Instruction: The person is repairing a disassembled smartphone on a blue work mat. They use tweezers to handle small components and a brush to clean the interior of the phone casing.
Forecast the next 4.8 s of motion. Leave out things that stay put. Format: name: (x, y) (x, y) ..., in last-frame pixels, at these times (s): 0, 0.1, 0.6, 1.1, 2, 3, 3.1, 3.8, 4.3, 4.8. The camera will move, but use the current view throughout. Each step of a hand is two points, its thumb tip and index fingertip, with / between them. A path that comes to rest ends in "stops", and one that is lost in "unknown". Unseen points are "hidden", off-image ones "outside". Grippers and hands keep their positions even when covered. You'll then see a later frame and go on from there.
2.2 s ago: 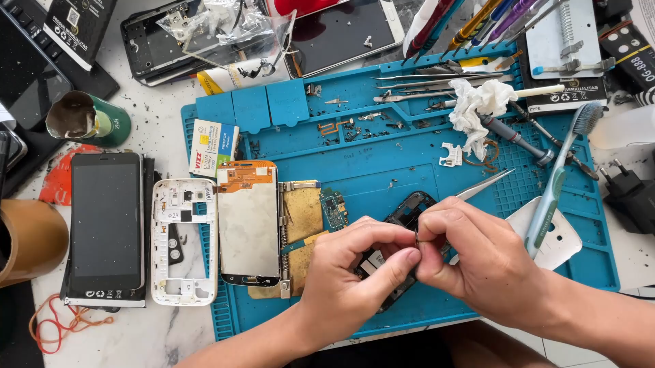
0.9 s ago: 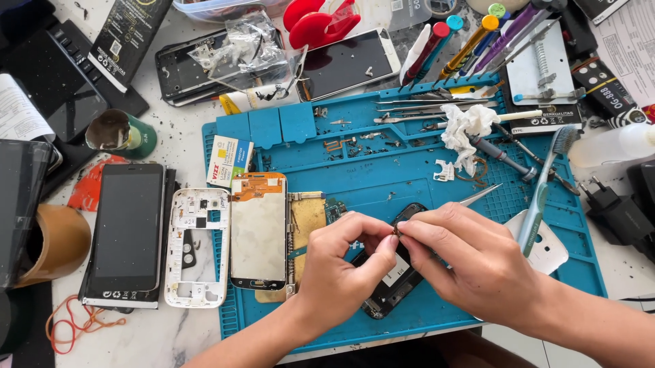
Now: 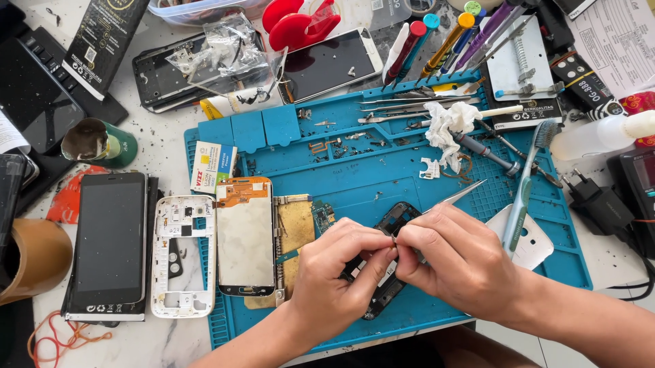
tiny phone flex cable component: (394, 241) (394, 242) (402, 247) (394, 235) (397, 245) (381, 244) (379, 239) (380, 226) (379, 231) (384, 246)
left hand: (395, 250)/(393, 247) (395, 251)/(390, 221) (398, 263)/(403, 237) (395, 252)/(391, 228) (388, 250)/(389, 234) (379, 243)/(376, 234) (376, 237)/(374, 229) (374, 236)/(383, 229) (371, 240)/(381, 238) (381, 260)/(373, 238)
right hand: (399, 246)/(404, 241) (404, 244)/(408, 244) (404, 258)/(406, 245) (402, 232)/(403, 236) (401, 240)/(401, 247) (387, 238)/(387, 246) (386, 235)/(387, 243) (387, 231)/(388, 226) (391, 239)/(386, 231) (398, 252)/(398, 248)

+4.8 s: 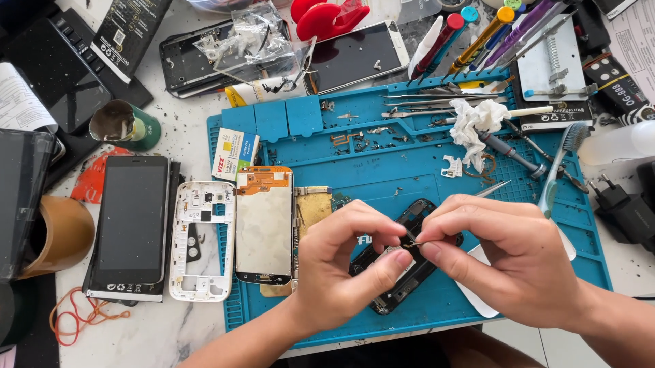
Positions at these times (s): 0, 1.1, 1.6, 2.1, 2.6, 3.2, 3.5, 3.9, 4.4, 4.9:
left hand: (408, 255)/(401, 233) (400, 243)/(404, 230) (401, 246)/(392, 231) (404, 251)/(399, 233) (406, 251)/(396, 229) (403, 243)/(393, 230) (405, 245)/(396, 232) (409, 245)/(405, 225) (411, 249)/(414, 238) (410, 249)/(413, 237)
right hand: (425, 248)/(425, 244) (427, 251)/(429, 239) (434, 243)/(435, 237) (422, 235)/(424, 231) (417, 239)/(413, 226) (413, 231)/(413, 225) (412, 230)/(424, 219) (410, 251)/(428, 236) (418, 255)/(452, 244) (426, 239)/(450, 208)

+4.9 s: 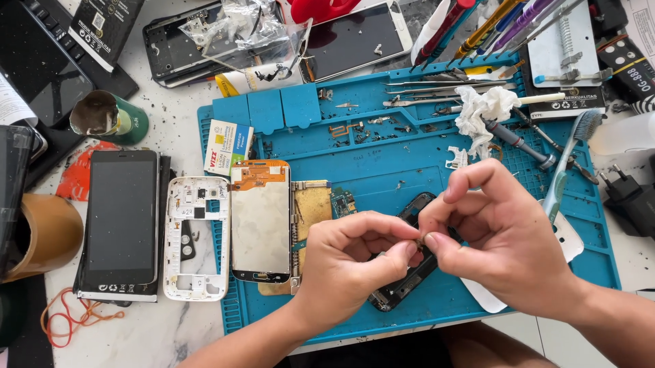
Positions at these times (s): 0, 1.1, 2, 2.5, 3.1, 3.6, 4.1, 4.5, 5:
left hand: (414, 249)/(417, 236) (415, 262)/(388, 254) (413, 244)/(416, 234) (414, 249)/(416, 235) (411, 247)/(417, 237) (411, 247)/(398, 228) (411, 244)/(399, 227) (415, 251)/(400, 226) (412, 239)/(412, 233)
right hand: (430, 238)/(456, 205) (437, 248)/(446, 234) (433, 239)/(449, 220) (429, 236)/(439, 220) (427, 245)/(426, 229) (425, 244)/(430, 224) (417, 249)/(426, 228) (432, 234)/(433, 243) (429, 231)/(419, 246)

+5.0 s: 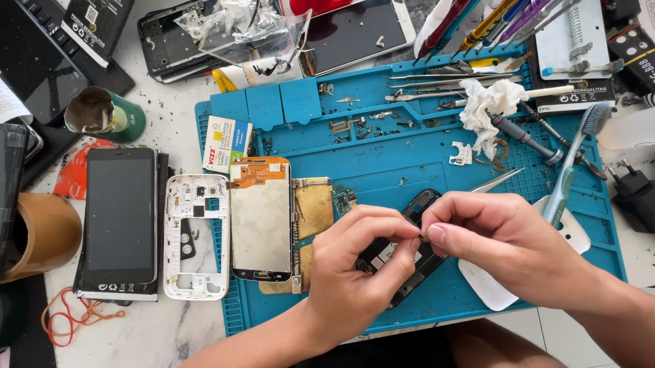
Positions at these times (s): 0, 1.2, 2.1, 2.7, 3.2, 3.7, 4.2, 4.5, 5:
tiny phone flex cable component: (423, 236) (418, 236) (414, 223) (410, 215) (411, 204) (410, 214) (413, 219) (418, 220) (426, 223)
craft knife with cream handle: (537, 93) (537, 93) (537, 93) (523, 98) (594, 134) (486, 192) (493, 195) (492, 203) (479, 233)
left hand: (414, 239)/(415, 233) (411, 239)/(417, 232) (410, 226)/(410, 222) (406, 218)/(404, 211) (409, 221)/(407, 193) (413, 226)/(417, 204) (418, 230)/(417, 208) (418, 230)/(416, 208) (418, 236)/(422, 215)
right hand: (432, 230)/(421, 244) (431, 240)/(424, 213) (569, 148)/(565, 131) (538, 104)/(521, 83) (598, 155)/(576, 103) (432, 218)/(483, 215) (431, 225)/(489, 221) (430, 232)/(485, 227) (424, 232)/(464, 234)

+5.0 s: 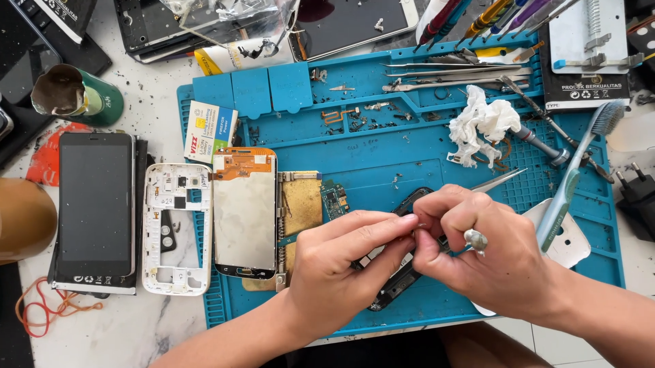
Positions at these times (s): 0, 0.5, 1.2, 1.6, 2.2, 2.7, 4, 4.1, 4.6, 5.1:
tiny phone flex cable component: (418, 228) (412, 235) (404, 225) (409, 228) (405, 231) (402, 228) (381, 221) (385, 221) (395, 237) (405, 238)
craft knife with cream handle: (475, 241) (477, 231) (486, 221) (466, 252) (464, 255) (461, 192) (438, 232) (432, 241) (459, 238) (466, 246)
left hand: (409, 242)/(413, 220) (407, 243)/(408, 232) (402, 235)/(405, 217) (405, 238)/(411, 221) (403, 233)/(406, 227) (401, 233)/(399, 224) (380, 216)/(388, 228) (382, 219)/(390, 231) (393, 237)/(390, 235) (399, 246)/(402, 237)
right hand: (416, 237)/(459, 242) (415, 238)/(458, 240) (413, 235)/(466, 234) (414, 234)/(453, 243) (405, 234)/(452, 258) (412, 227)/(450, 215) (438, 243)/(425, 217) (435, 245)/(416, 225) (429, 249)/(426, 237) (433, 259)/(426, 249)

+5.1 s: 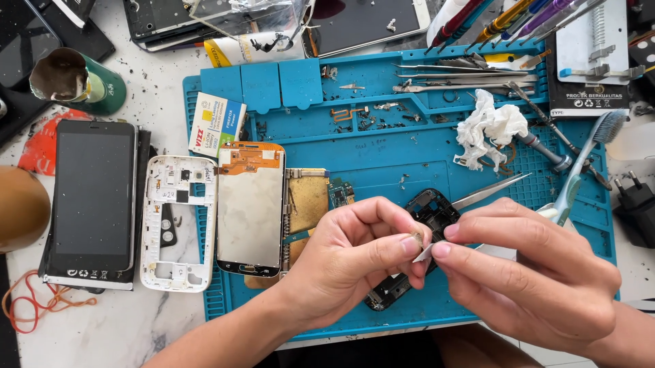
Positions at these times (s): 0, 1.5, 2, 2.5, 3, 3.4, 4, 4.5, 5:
tiny phone flex cable component: (419, 237) (420, 235) (421, 235) (424, 235) (421, 238) (428, 249) (435, 258) (438, 250) (432, 250)
craft knife with cream handle: (481, 246) (499, 231) (500, 232) (448, 236) (464, 224) (462, 239) (478, 250) (471, 238) (467, 241)
left hand: (413, 245)/(415, 236) (416, 243)/(416, 230) (414, 245)/(412, 234) (416, 246)/(417, 232) (416, 245)/(417, 231) (422, 254)/(424, 240) (427, 258)/(416, 243) (433, 258)/(432, 246) (425, 253)/(425, 245)
right hand: (447, 258)/(442, 248) (448, 251)/(441, 242) (443, 252)/(443, 238) (447, 245)/(442, 237) (458, 244)/(453, 234) (470, 254)/(445, 238) (445, 261)/(438, 256) (450, 252)/(443, 250) (444, 252)/(441, 258)

